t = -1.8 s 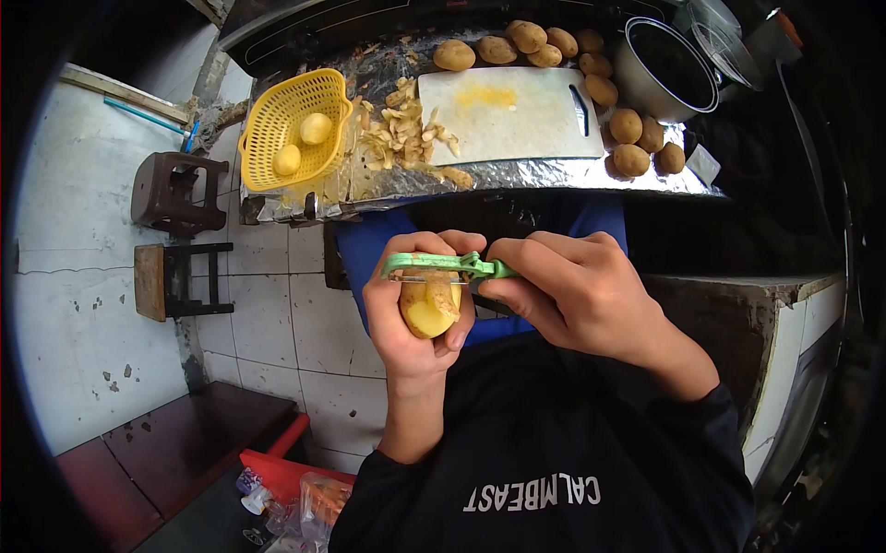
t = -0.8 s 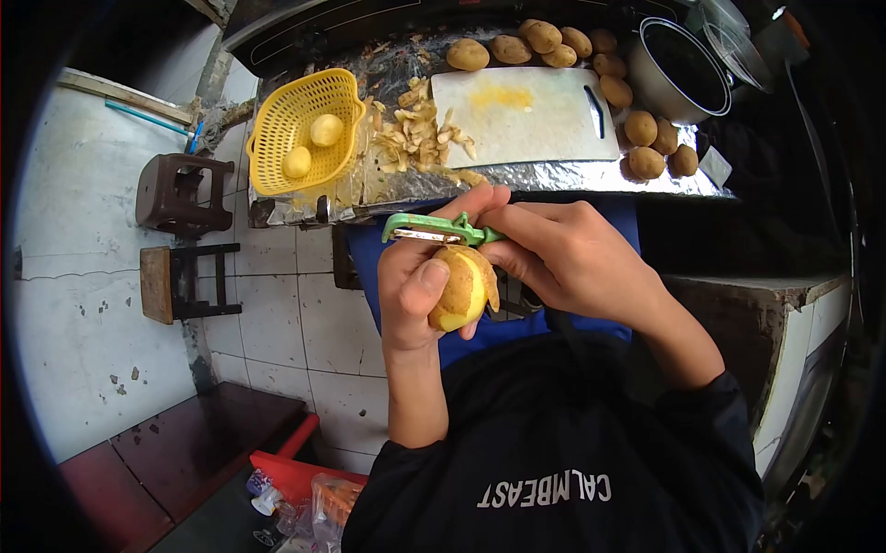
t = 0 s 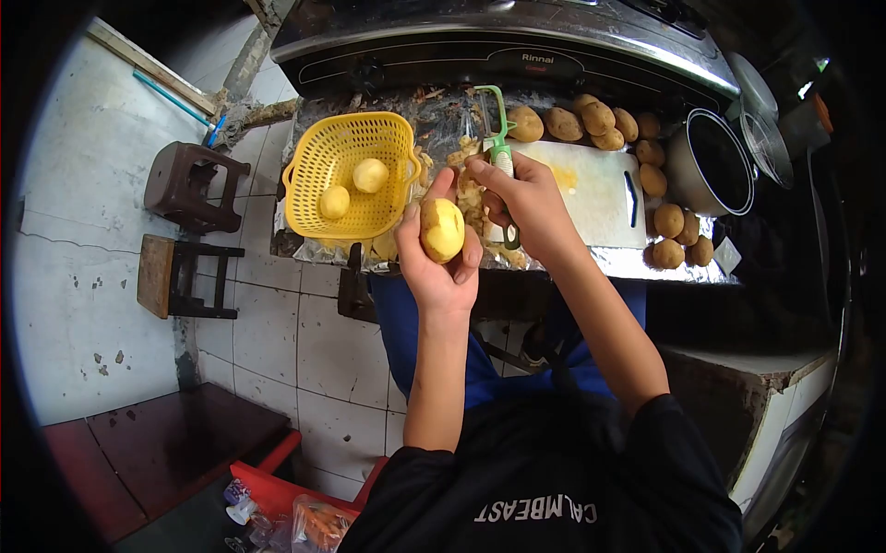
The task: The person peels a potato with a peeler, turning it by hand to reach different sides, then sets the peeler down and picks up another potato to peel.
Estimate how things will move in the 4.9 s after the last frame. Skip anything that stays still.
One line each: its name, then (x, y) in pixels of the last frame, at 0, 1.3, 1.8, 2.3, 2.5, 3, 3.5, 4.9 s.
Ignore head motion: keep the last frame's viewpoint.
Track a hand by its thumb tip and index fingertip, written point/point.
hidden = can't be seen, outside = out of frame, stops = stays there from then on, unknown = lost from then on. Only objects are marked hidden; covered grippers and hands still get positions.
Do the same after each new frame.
partly peeled potato: (442, 229) (462, 309) (453, 236) (417, 225) (425, 234) (437, 296) (451, 332) (432, 351)
green vegetable peeler: (500, 149) (494, 258) (473, 188) (477, 170) (478, 169) (513, 263) (496, 367) (480, 311)
left hand: (399, 209)/(449, 173) (405, 271)/(490, 226) (415, 205)/(471, 174) (381, 199)/(420, 193) (395, 207)/(427, 201) (428, 334)/(436, 231) (379, 326)/(456, 287) (367, 343)/(438, 289)
right hand: (476, 164)/(474, 174) (510, 292)/(515, 256) (482, 199)/(484, 203) (484, 187)/(487, 164) (488, 186)/(488, 157) (512, 299)/(519, 262) (502, 389)/(522, 366) (488, 343)/(509, 334)

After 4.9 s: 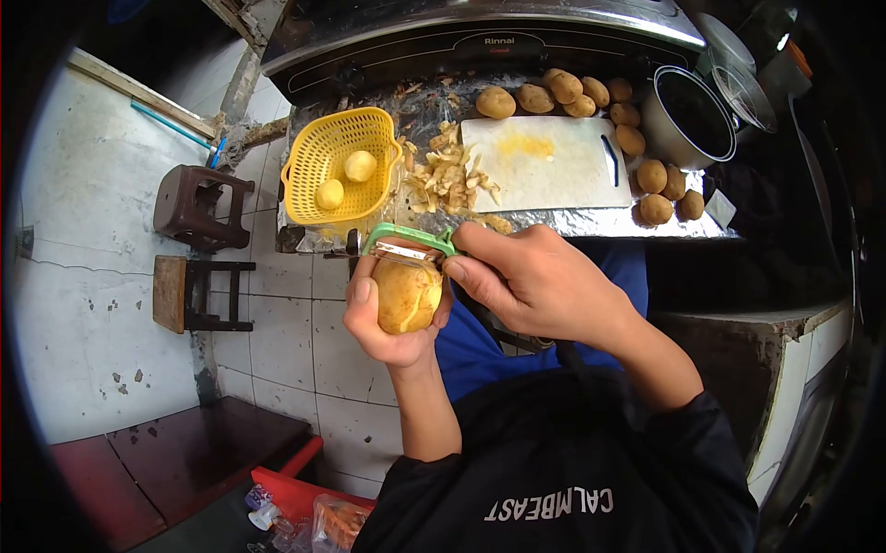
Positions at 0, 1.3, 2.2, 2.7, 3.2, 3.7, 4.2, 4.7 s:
partly peeled potato: (407, 293) (415, 219) (392, 222) (399, 274) (414, 230) (401, 222) (409, 234) (414, 255)
green vegetable peeler: (443, 246) (442, 126) (440, 229) (444, 220) (446, 162) (454, 141) (439, 243) (462, 281)
left hand: (346, 286)/(409, 237) (384, 204)/(394, 160) (350, 221)/(389, 186) (417, 258)/(373, 237) (371, 208)/(417, 151) (354, 210)/(400, 190) (351, 220)/(414, 201) (367, 247)/(416, 221)
right hand: (452, 274)/(476, 269) (445, 140)/(458, 139) (450, 246)/(476, 236) (451, 239)/(482, 237) (445, 178)/(470, 188) (457, 153)/(463, 151) (450, 268)/(464, 250) (470, 306)/(490, 293)

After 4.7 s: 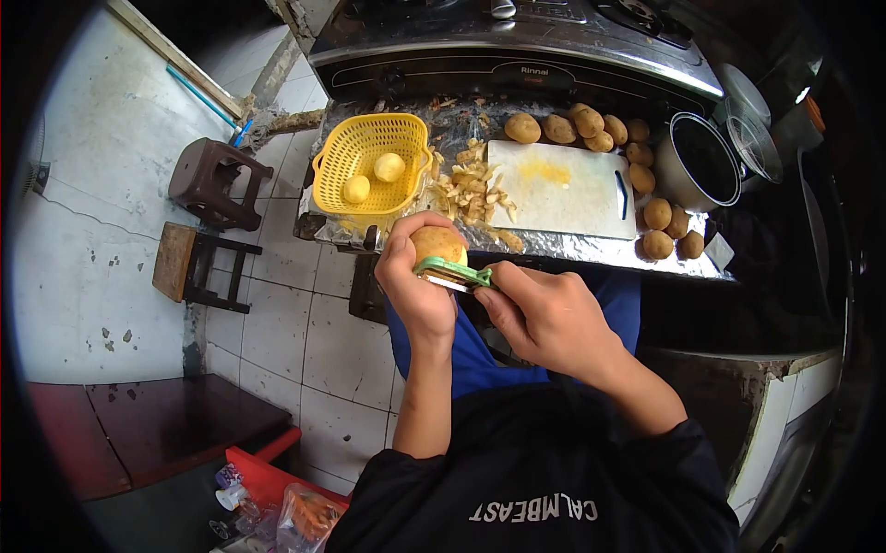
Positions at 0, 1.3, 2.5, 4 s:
partly peeled potato: (439, 250) (431, 291) (417, 209) (419, 218)
green vegetable peeler: (479, 278) (472, 255) (477, 173) (476, 182)
left hand: (399, 235)/(444, 221) (388, 277)/(414, 246) (381, 194)/(405, 152) (383, 198)/(401, 148)
right hand: (483, 301)/(503, 292) (480, 278)/(499, 276) (474, 181)/(490, 192) (442, 198)/(440, 196)

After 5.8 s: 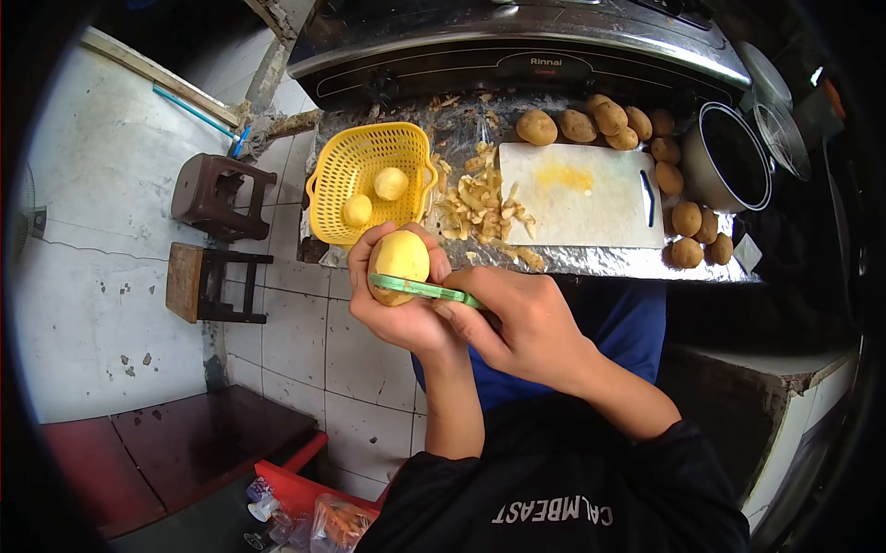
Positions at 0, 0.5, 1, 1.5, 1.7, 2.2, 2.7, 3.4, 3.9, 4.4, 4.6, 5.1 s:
partly peeled potato: (399, 265) (391, 283) (394, 278) (386, 282) (392, 275) (511, 284) (517, 349) (508, 372) (495, 403) (503, 406) (505, 410) (511, 417)
green vegetable peeler: (454, 296) (444, 295) (463, 205) (502, 186) (502, 183) (559, 255) (600, 359) (563, 399) (556, 408) (554, 415) (554, 418) (565, 395)
left hand: (359, 260)/(385, 226) (347, 284)/(377, 232) (352, 281)/(380, 232) (348, 286)/(373, 243) (350, 278)/(376, 238) (513, 280)/(500, 240) (558, 367)/(519, 305) (546, 352)/(506, 331) (541, 366)/(487, 363) (562, 384)/(507, 370) (558, 389)/(505, 374) (564, 400)/(516, 377)
right hand: (446, 310)/(453, 289) (432, 318)/(465, 318) (457, 224)/(473, 234) (464, 207)/(500, 221) (464, 212)/(491, 208) (520, 285)/(515, 283) (588, 390)/(584, 343) (553, 437)/(580, 411) (549, 443)/(581, 422) (556, 450)/(587, 421) (559, 449)/(592, 424) (567, 430)/(603, 410)

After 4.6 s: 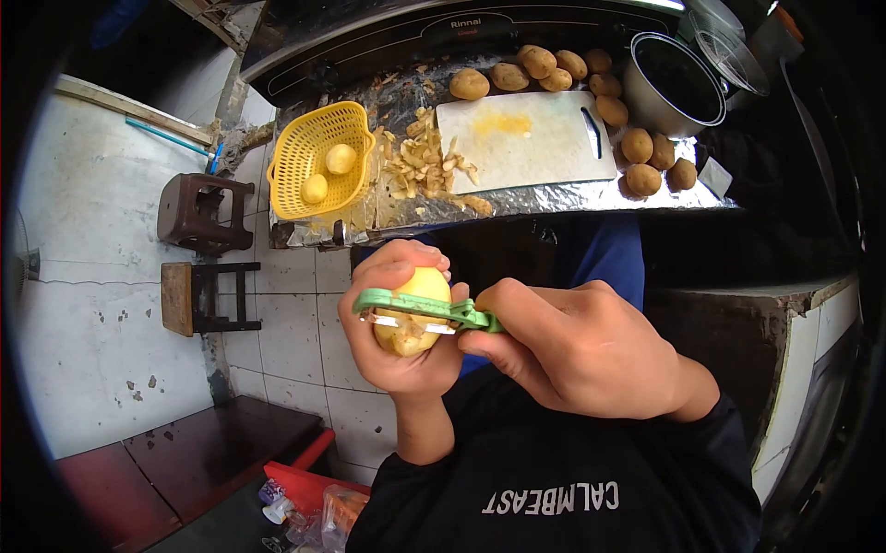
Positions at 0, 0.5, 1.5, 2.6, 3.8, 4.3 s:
partly peeled potato: (413, 312) (426, 324) (412, 224) (389, 225) (402, 268) (397, 220)
green vegetable peeler: (464, 315) (470, 287) (445, 168) (418, 218) (442, 227) (440, 141)
left hand: (474, 292)/(400, 268) (491, 309)/(416, 274) (449, 230)/(394, 162) (429, 232)/(391, 192) (438, 268)/(405, 223) (433, 223)/(394, 184)
right hand: (475, 352)/(514, 324) (480, 327)/(523, 306) (419, 224)/(438, 189) (422, 245)/(456, 232) (448, 252)/(485, 232) (415, 171)/(438, 172)

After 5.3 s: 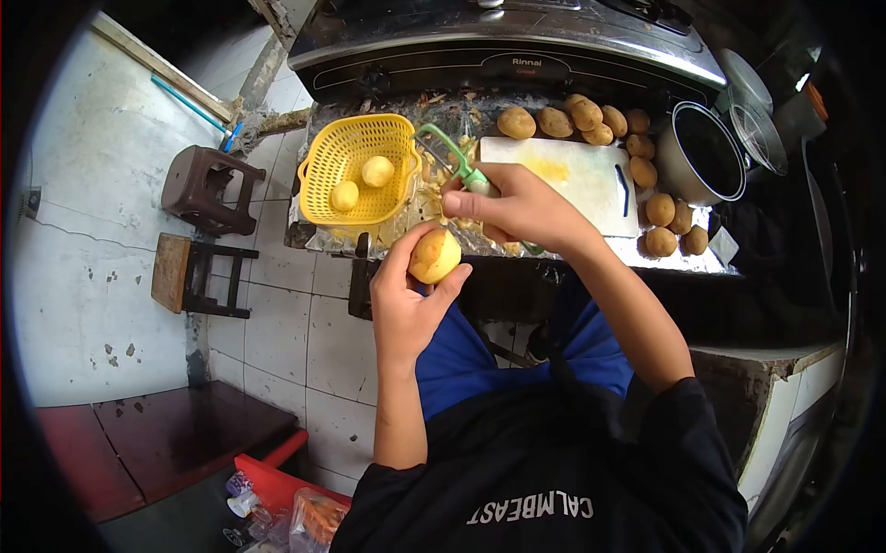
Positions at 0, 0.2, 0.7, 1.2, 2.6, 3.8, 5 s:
partly peeled potato: (435, 256) (446, 251) (401, 270) (403, 273) (423, 320) (428, 289) (446, 189)
green vegetable peeler: (469, 176) (479, 207) (478, 282) (456, 298) (473, 314) (459, 237) (485, 196)
left hand: (467, 268)/(435, 228) (471, 264)/(437, 226) (354, 258)/(416, 235) (349, 253)/(419, 241) (360, 315)/(432, 262) (389, 285)/(435, 225) (425, 167)/(461, 165)
right hand: (446, 209)/(453, 203) (458, 252)/(455, 232) (485, 311)/(487, 293) (469, 318)/(495, 300) (481, 346)/(508, 327) (464, 261)/(487, 269) (485, 210)/(512, 206)

